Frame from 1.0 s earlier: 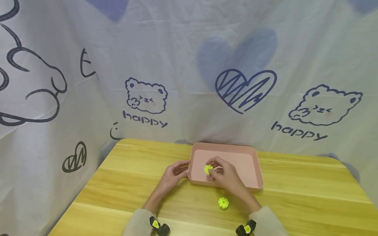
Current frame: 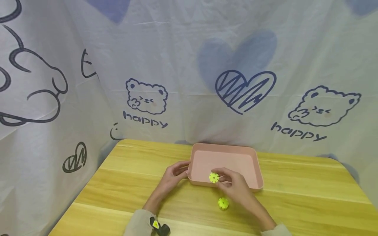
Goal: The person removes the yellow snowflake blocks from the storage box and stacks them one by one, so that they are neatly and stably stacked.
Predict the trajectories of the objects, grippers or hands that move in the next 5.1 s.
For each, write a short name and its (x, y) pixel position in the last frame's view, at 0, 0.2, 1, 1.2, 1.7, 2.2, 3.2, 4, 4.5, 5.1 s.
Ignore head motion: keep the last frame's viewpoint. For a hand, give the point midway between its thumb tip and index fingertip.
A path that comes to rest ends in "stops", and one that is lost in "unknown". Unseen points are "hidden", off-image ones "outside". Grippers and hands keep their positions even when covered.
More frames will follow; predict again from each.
yellow snowflake block: (214, 178) (216, 180) (223, 189) (225, 189) (227, 190) (225, 196) (224, 201) stops
right hand: (212, 174) (212, 176) (219, 185) (220, 185) (223, 186) (221, 193) (220, 198) stops

